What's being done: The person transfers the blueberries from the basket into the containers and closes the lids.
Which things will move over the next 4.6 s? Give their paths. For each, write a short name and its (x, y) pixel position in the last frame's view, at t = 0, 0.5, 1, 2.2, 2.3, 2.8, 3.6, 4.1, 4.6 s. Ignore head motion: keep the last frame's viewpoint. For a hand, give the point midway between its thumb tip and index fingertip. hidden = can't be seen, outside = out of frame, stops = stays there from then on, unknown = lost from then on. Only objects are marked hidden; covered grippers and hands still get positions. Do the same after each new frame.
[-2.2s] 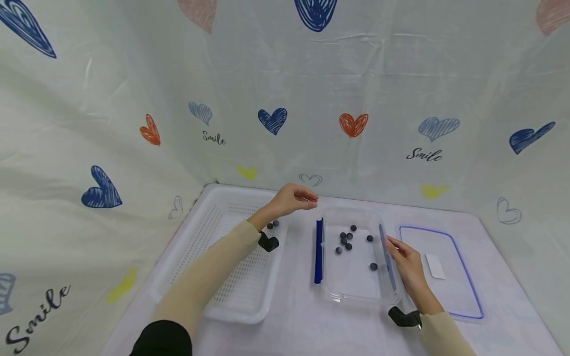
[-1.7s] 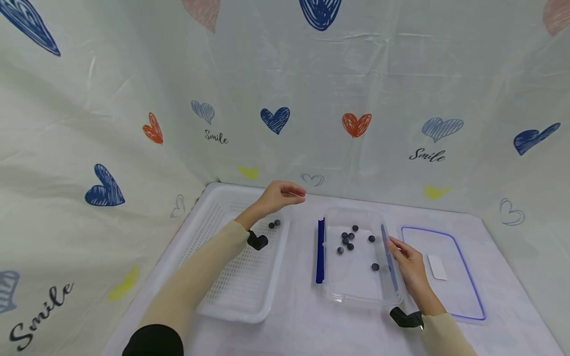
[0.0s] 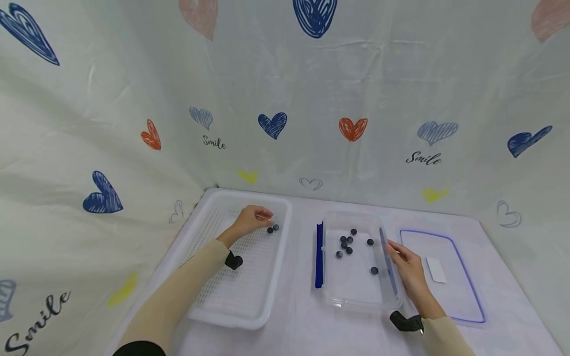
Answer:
dark blueberry: (270, 230) (270, 230) (270, 228) (270, 226) (269, 223) (265, 213) (272, 204) (288, 199) (305, 197)
left hand: (269, 221) (268, 229) (268, 232) (266, 229) (265, 227) (261, 216) (268, 205) (286, 201) (303, 200)

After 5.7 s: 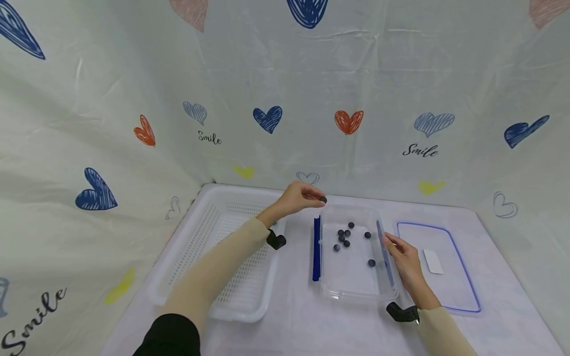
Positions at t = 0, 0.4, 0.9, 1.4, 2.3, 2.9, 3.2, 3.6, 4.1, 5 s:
dark blueberry: (324, 200) (330, 204) (335, 209) (339, 236) stops
left hand: (323, 202) (329, 206) (334, 212) (335, 212) (314, 201) (295, 196) (286, 199) (275, 204) (269, 210) (269, 220)

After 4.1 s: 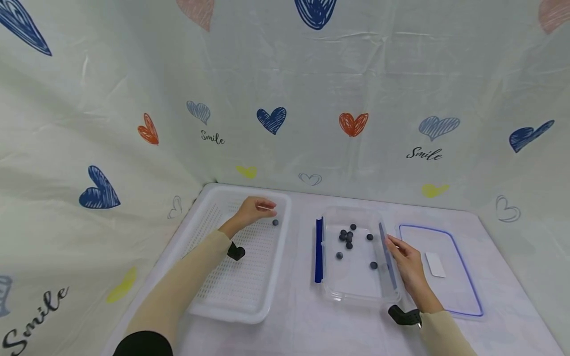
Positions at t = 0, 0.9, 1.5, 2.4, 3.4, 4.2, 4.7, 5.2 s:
dusty blue blueberry: (275, 222) (275, 222) (276, 222) (276, 224) (273, 219) (276, 208) (290, 207) (305, 206)
left hand: (271, 211) (271, 221) (274, 223) (274, 227) (271, 222) (274, 210) (288, 209) (302, 208)

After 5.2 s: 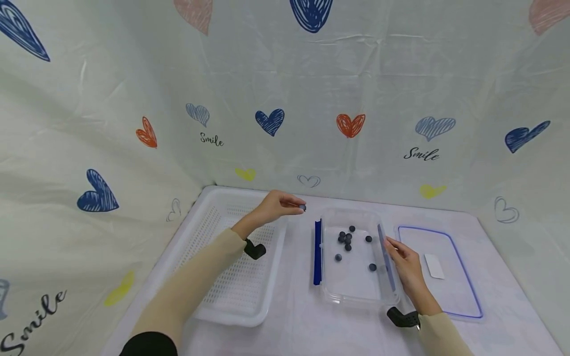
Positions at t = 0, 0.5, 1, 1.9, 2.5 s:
dusty blue blueberry: (304, 208) (318, 209) (327, 215) (334, 224) (333, 246)
left hand: (301, 210) (317, 211) (327, 216) (334, 227) (334, 226)

